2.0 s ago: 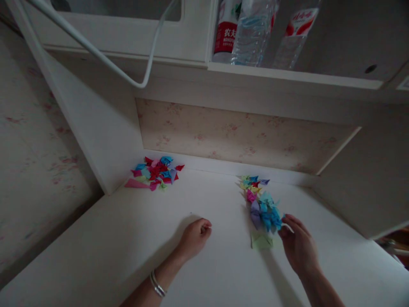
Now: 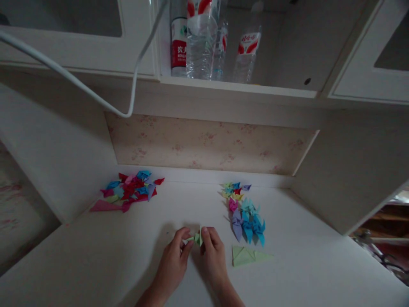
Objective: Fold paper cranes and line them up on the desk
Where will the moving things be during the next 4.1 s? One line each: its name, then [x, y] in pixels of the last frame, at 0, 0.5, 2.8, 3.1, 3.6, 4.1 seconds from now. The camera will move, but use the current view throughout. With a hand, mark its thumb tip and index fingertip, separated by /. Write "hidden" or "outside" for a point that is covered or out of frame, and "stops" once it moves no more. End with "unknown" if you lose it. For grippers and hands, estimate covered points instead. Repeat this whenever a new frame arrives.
small light green paper crane: [197, 238] [197, 235] hidden [226, 194] stops
left hand: [190, 240]/[190, 231] [191, 236]/[192, 240] [244, 187]/[242, 187] [226, 191]/[228, 192] [173, 235]/[174, 238] [168, 231]/[170, 234]
right hand: [204, 230]/[201, 242] [205, 229]/[201, 239] [203, 226]/[194, 232] [202, 226]/[197, 239] [200, 231]/[196, 244] [185, 242]/[184, 252]

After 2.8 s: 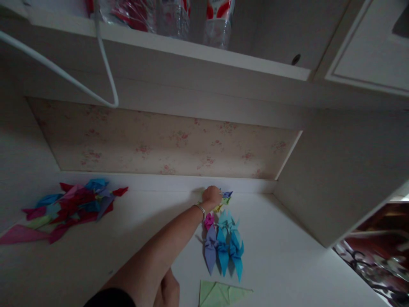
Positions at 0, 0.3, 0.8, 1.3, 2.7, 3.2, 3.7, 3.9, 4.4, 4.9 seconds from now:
small blue paper crane: [93, 206] [93, 206] [93, 206] [93, 206] [93, 206] [94, 206] [138, 266] [127, 277] [126, 286] [124, 280]
left hand: [222, 196]/[220, 196] [198, 205]/[201, 205] [104, 287]/[111, 287] [93, 285]/[99, 286] [84, 282]/[99, 284] [92, 284]/[102, 285] unknown
right hand: [156, 265]/[145, 272] [155, 265]/[146, 285] [148, 275]/[141, 296] [124, 295]/outside [78, 220]/[87, 215] [88, 218]/[92, 215] [128, 291]/[132, 288] [125, 297]/[121, 297] [128, 296]/[133, 274] [123, 294]/[120, 293]

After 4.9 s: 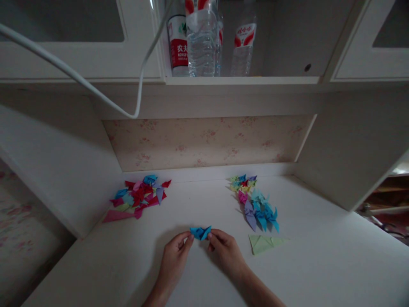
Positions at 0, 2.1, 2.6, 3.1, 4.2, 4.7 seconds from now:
small blue paper crane: [201, 233] hidden hidden [256, 188] stops
left hand: [194, 235]/[196, 233] [198, 237]/[200, 246] [197, 236]/[200, 245] [196, 239]/[200, 244] [198, 243]/[201, 245] [194, 240]/[197, 242]

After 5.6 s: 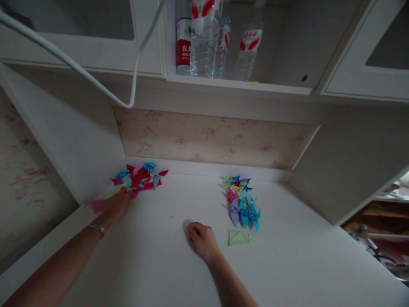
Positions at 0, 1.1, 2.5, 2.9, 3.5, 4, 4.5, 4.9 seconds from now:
pink folded paper triangle: [100, 205] [193, 215] [186, 216] [194, 219] [249, 236] [246, 238] stops
left hand: [129, 197]/[132, 195] [183, 223]/[186, 221] [176, 214]/[178, 215] [183, 219]/[186, 220] [187, 226]/[189, 231] [187, 225]/[189, 230] [187, 225]/[188, 232] [188, 226]/[188, 233]
right hand: [190, 227]/[186, 232] [195, 218]/[190, 219] [207, 213]/[209, 211] [205, 215]/[205, 218] [262, 234]/[275, 231] [255, 236]/[264, 228] [256, 236]/[264, 229] [258, 235]/[263, 232]

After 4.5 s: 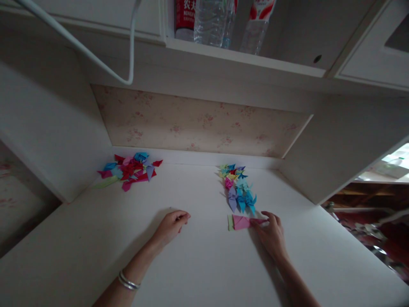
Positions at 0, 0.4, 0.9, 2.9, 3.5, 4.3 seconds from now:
lavender folded paper triangle: [150, 171] [150, 171] [150, 171] hidden [197, 185] [194, 197]
right hand: [254, 220]/[261, 213] [257, 219]/[261, 216] [193, 212]/[192, 214] [187, 214]/[186, 217] [203, 201]/[197, 200] [201, 204]/[196, 209]

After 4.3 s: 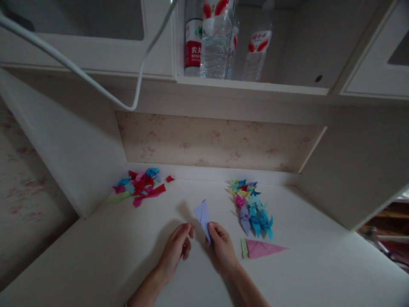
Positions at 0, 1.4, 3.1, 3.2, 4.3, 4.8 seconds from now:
lavender folded paper triangle: [203, 217] [199, 228] [267, 249] stops
left hand: [190, 226]/[195, 230] [193, 227]/[194, 234] [205, 245]/[207, 253] [205, 246]/[207, 254] [206, 247]/[205, 259] [171, 200]/[174, 200]
right hand: [210, 224]/[205, 231] [212, 224]/[213, 220] [278, 242]/[285, 235] [278, 243]/[284, 235] [213, 239]/[213, 239] [194, 235]/[194, 241]

